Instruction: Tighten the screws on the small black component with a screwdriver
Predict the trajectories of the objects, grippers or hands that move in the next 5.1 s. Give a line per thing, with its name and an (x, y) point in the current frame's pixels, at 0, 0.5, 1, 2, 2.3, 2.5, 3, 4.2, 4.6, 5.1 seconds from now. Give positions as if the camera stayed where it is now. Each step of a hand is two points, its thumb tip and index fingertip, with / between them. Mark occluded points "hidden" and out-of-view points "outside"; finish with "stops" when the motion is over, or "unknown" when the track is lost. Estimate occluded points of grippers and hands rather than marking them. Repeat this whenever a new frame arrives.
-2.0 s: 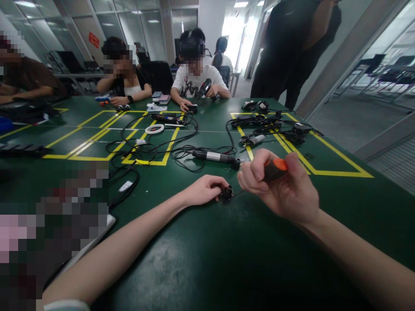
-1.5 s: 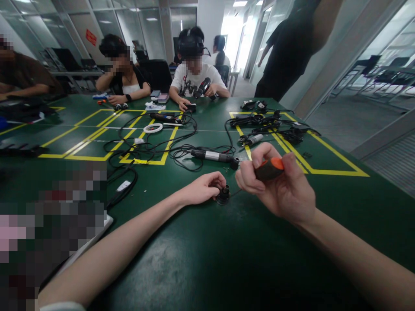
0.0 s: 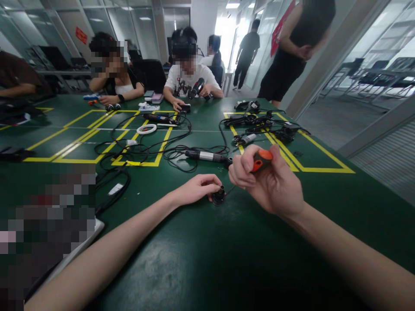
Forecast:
orange and black screwdriver: (257, 163) (258, 166) (257, 164) (259, 172) (261, 171) (262, 171) (258, 173) (258, 168) (257, 168) (259, 172)
left hand: (222, 190)/(219, 191) (223, 190)/(222, 192) (226, 190)/(216, 193) (225, 185)/(219, 193) (228, 185)/(217, 192) (229, 186)/(217, 192) (224, 189)/(216, 193) (221, 188)/(224, 189) (227, 184)/(225, 192) (228, 184)/(226, 190)
right hand: (277, 135)/(251, 172) (277, 137)/(250, 176) (279, 137)/(250, 174) (271, 147)/(255, 181) (277, 141)/(255, 187) (277, 139)/(256, 185) (272, 152)/(258, 175) (276, 145)/(253, 176) (270, 146)/(252, 174) (280, 149)/(252, 179)

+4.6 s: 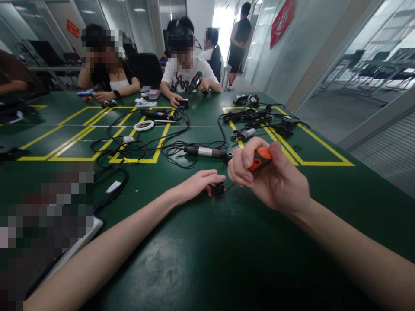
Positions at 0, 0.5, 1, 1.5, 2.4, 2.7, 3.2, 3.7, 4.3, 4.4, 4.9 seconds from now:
left hand: (227, 179)/(224, 187) (227, 179)/(225, 185) (229, 181)/(224, 186) (228, 181)/(226, 185) (229, 181)/(222, 186) (230, 181)/(216, 187) (229, 181)/(226, 186) (229, 180)/(226, 185) (226, 205)/(219, 188) stops
right hand: (271, 138)/(252, 168) (281, 140)/(252, 173) (281, 132)/(252, 171) (275, 135)/(252, 168) (265, 141)/(252, 161) (280, 136)/(255, 157) (285, 138)/(255, 165) (278, 137)/(253, 165) (289, 138)/(254, 164) (277, 142)/(254, 166) (277, 143)/(254, 168)

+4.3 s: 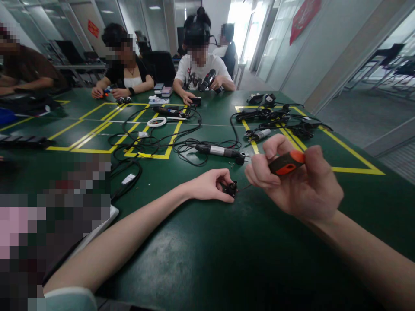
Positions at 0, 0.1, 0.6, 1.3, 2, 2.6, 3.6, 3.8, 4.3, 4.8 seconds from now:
orange and black screwdriver: (281, 166) (278, 165) (280, 165) (259, 167) (257, 165) (263, 164) (263, 161) (264, 160) (265, 163) (263, 159)
left hand: (236, 205)/(230, 187) (236, 203)/(229, 187) (236, 205)/(229, 186) (240, 207)/(226, 189) (219, 184)/(211, 189) (226, 180)/(215, 187) (217, 183)/(218, 191) stops
right hand: (320, 137)/(275, 164) (305, 142)/(274, 166) (305, 142)/(275, 167) (248, 161)/(246, 170) (252, 170)/(249, 171) (254, 164)/(254, 167) (243, 154)/(251, 161) (243, 161)/(250, 163) (238, 155)/(249, 162) (245, 154)/(247, 160)

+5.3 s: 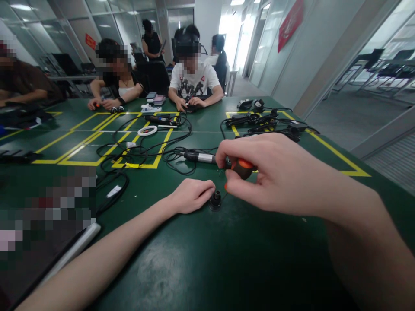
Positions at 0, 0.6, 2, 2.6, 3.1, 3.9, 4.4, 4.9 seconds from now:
orange and black screwdriver: (239, 172) (235, 170) (236, 171) (232, 169) (231, 172) stops
right hand: (225, 176)/(227, 177) (211, 172)/(229, 177) (223, 174)/(221, 172) (221, 175)/(221, 172) (227, 179)/(223, 176) (234, 172)/(224, 173) stops

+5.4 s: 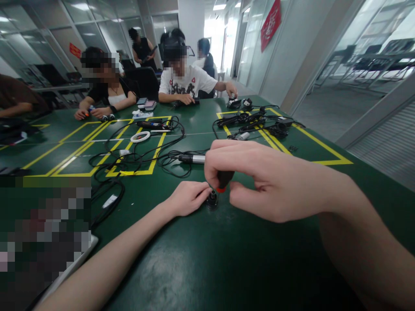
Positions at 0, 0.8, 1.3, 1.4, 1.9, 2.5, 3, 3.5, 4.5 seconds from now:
orange and black screwdriver: (223, 180) (226, 172) (227, 172) (227, 171) (226, 170) (221, 171) (221, 172) (226, 173) (217, 171)
left hand: (211, 190)/(208, 197) (211, 188)/(207, 199) (222, 220)/(212, 201) (222, 218)/(211, 201) (216, 209)/(208, 201) stops
right hand: (223, 184)/(222, 196) (212, 161)/(203, 168) (203, 168)/(215, 171) (209, 167)/(213, 170) (218, 179)/(208, 165) (211, 169)/(197, 171) (207, 168)/(190, 167) (196, 162)/(198, 168) (204, 141)/(229, 177)

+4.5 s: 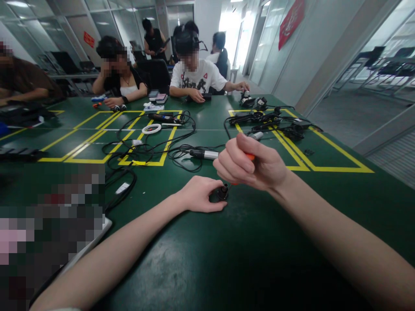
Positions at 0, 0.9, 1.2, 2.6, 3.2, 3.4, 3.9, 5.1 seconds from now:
orange and black screwdriver: (243, 164) (246, 158) (247, 154) (246, 158) (247, 159) (251, 158) (249, 155) (247, 158)
right hand: (235, 131)/(252, 172) (241, 132)/(244, 153) (233, 121)/(256, 162) (229, 129)/(245, 161) (235, 132)/(254, 169) (243, 128)/(246, 157) (236, 121)/(246, 160) (238, 129)/(243, 159)

